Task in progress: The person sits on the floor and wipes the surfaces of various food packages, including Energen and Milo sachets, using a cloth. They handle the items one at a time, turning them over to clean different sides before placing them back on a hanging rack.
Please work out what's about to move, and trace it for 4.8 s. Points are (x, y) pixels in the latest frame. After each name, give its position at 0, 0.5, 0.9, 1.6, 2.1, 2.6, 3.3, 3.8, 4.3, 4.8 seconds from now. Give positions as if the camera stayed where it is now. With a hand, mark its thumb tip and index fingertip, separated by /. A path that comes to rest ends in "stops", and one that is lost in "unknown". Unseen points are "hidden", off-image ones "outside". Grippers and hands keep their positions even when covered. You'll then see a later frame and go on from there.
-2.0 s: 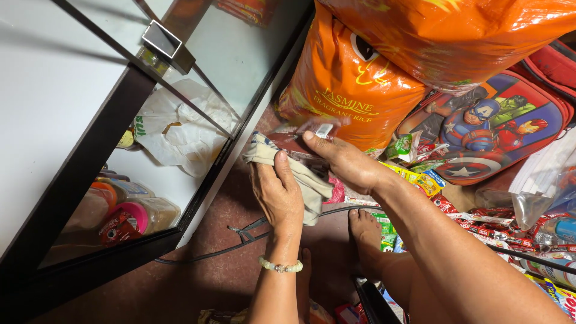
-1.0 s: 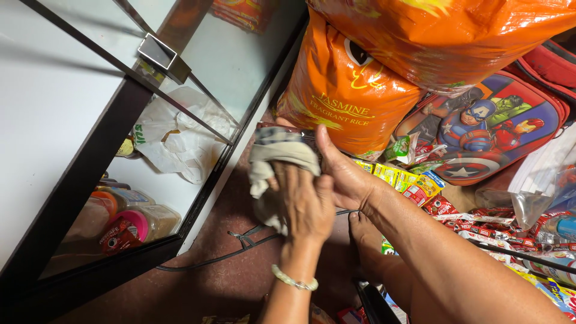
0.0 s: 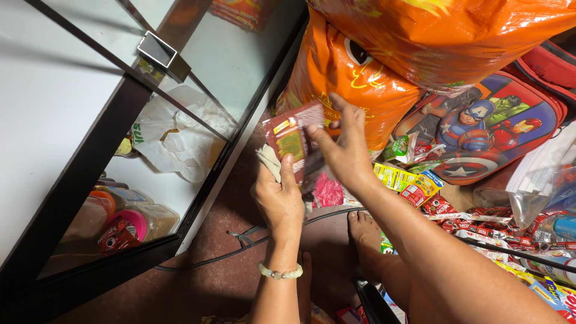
beige cloth with blue checks: (269, 162) (272, 153) (271, 152) (289, 186) (281, 156) (279, 152) (263, 152) (300, 196) (244, 154) (249, 150)
brown Energen sachet strip: (293, 137) (297, 150) (302, 157) (290, 141) (316, 113) (317, 116) (310, 123) (311, 132) (306, 118) (285, 158)
left hand: (287, 157)/(281, 151) (304, 161)/(286, 142) (294, 158)/(287, 142) (250, 158)/(247, 157) (330, 170)/(314, 145) (325, 166)/(303, 142) (291, 159)/(267, 138) (264, 161)/(262, 154) (264, 166)/(244, 149) (275, 155)/(267, 140)
right hand: (312, 128)/(328, 96) (323, 122)/(282, 116) (322, 127)/(280, 123) (304, 150)/(279, 163) (320, 128)/(286, 142) (320, 128)/(282, 140) (328, 125)/(289, 135) (363, 95)/(330, 89) (364, 92)/(314, 94) (310, 141)/(273, 143)

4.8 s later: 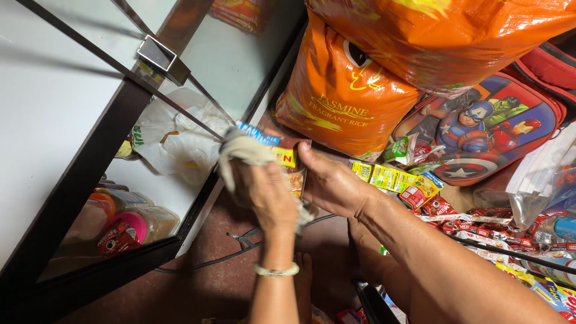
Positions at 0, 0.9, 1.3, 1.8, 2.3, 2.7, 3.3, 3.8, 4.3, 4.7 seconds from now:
beige cloth with blue checks: (245, 153) (286, 168) (278, 160) (291, 162) (285, 176) (252, 170) (288, 160) (244, 160) (275, 163) (279, 155)
brown Energen sachet strip: (281, 160) (305, 132) (314, 166) (314, 149) (300, 157) (297, 166) (293, 169) (290, 170) (316, 122) (328, 116)
left hand: (271, 158)/(262, 142) (306, 171)/(298, 154) (305, 174)/(287, 149) (326, 179)/(313, 153) (291, 166)/(288, 158) (265, 168)/(256, 159) (342, 184)/(321, 151) (261, 162)/(257, 154) (305, 172)/(293, 153) (313, 174)/(295, 149)
right hand: (305, 142)/(268, 146) (309, 135)/(311, 92) (327, 131)/(275, 126) (324, 125)/(278, 125) (315, 124)/(302, 112) (314, 128)/(282, 130) (318, 125)/(276, 128) (299, 150)/(270, 153) (332, 120)/(290, 134) (355, 107)/(300, 114)

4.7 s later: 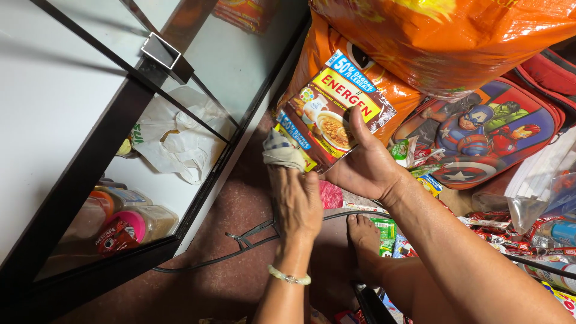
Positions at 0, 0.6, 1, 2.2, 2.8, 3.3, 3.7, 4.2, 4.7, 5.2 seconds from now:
beige cloth with blue checks: (282, 153) (257, 157) (300, 167) (262, 136) (292, 54) hidden hidden hidden hidden hidden
brown Energen sachet strip: (333, 115) (314, 143) (313, 164) (313, 190) (316, 83) outside hidden hidden hidden hidden
left hand: (317, 173)/(298, 148) (264, 161)/(275, 159) (304, 177)/(304, 168) (307, 148)/(292, 128) (343, 98)/(311, 66) unknown
right hand: (361, 106)/(305, 113) (344, 110)/(304, 122) (331, 121)/(321, 124) (321, 142)/(280, 159) (326, 40)/(305, 39) unknown

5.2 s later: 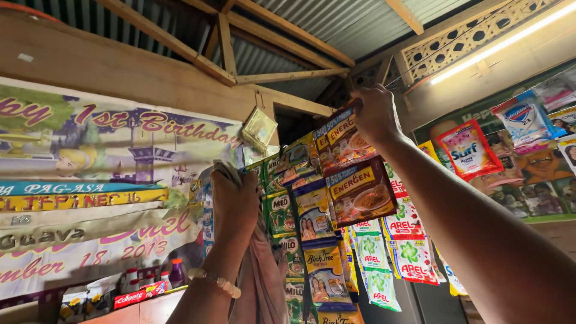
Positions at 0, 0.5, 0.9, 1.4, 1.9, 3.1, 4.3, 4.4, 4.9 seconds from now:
beige cloth with blue checks: (256, 261) (266, 257) (260, 264) outside outside hidden hidden hidden hidden
brown Energen sachet strip: (356, 171) (368, 171) (363, 180) (372, 180) hidden hidden hidden hidden hidden
left hand: (253, 171)/(234, 176) (258, 175)/(242, 181) (254, 183)/(239, 187) (138, 270)/(155, 274) outside unknown
right hand: (355, 102)/(351, 91) (347, 117)/(347, 103) (328, 121)/(337, 98) (156, 278)/(147, 244) outside unknown

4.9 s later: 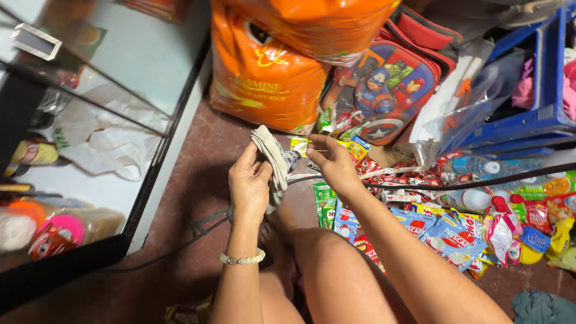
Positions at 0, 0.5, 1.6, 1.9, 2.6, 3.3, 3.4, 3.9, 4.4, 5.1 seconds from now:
beige cloth with blue checks: (275, 162) (319, 153) (274, 143) (247, 157) (220, 142) (215, 130) (218, 131) (203, 132) (194, 140) (196, 132)
green Milo sachet strip: (325, 204) (325, 204) (309, 169) (278, 137) (262, 118) (216, 105) (220, 105) (205, 108) (199, 131) (210, 125)
left hand: (272, 162)/(267, 135) (318, 155)/(321, 137) (259, 137)/(267, 129) (236, 145)/(252, 141) (228, 149)/(226, 131) (235, 140)/(220, 117) (229, 140)/(215, 118) (225, 141)/(209, 119) (214, 141)/(194, 123) (224, 140)/(204, 120)
right hand: (308, 151)/(309, 139) (338, 162)/(335, 160) (322, 173)/(319, 174) (285, 155)/(283, 156) (297, 81)/(272, 81) (255, 105)/(228, 105) (245, 110)/(229, 106) (237, 126)/(207, 134) (234, 127)/(204, 132) (232, 123)/(199, 129)

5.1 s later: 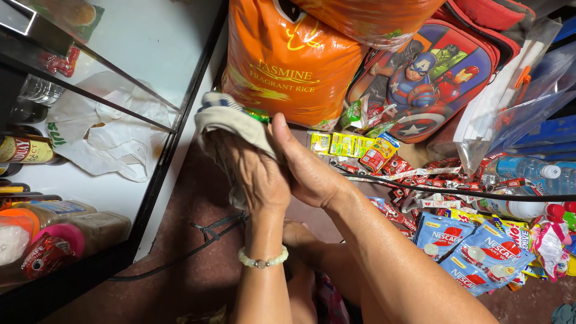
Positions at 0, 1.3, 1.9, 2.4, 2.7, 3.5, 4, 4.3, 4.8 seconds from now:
beige cloth with blue checks: (232, 128) (211, 136) (267, 120) (258, 121) (222, 133) (230, 124) (243, 110) (220, 118) hidden
green Milo sachet strip: (257, 117) (247, 114) (294, 100) (293, 105) (260, 137) (272, 121) (289, 112) (258, 117) hidden
left hand: (265, 137)/(239, 114) (229, 142)/(197, 126) (298, 152)/(274, 116) (290, 147)/(267, 110) (225, 137)/(234, 140) (246, 149)/(235, 129) (274, 140)/(251, 105) (267, 151)/(224, 112) unknown
right hand: (279, 117)/(235, 125) (255, 140)/(222, 153) (295, 112)/(247, 126) (292, 113)/(246, 123) (296, 108)/(245, 113) (308, 94)/(257, 95) (281, 118)/(238, 121) (285, 109)/(220, 120) unknown

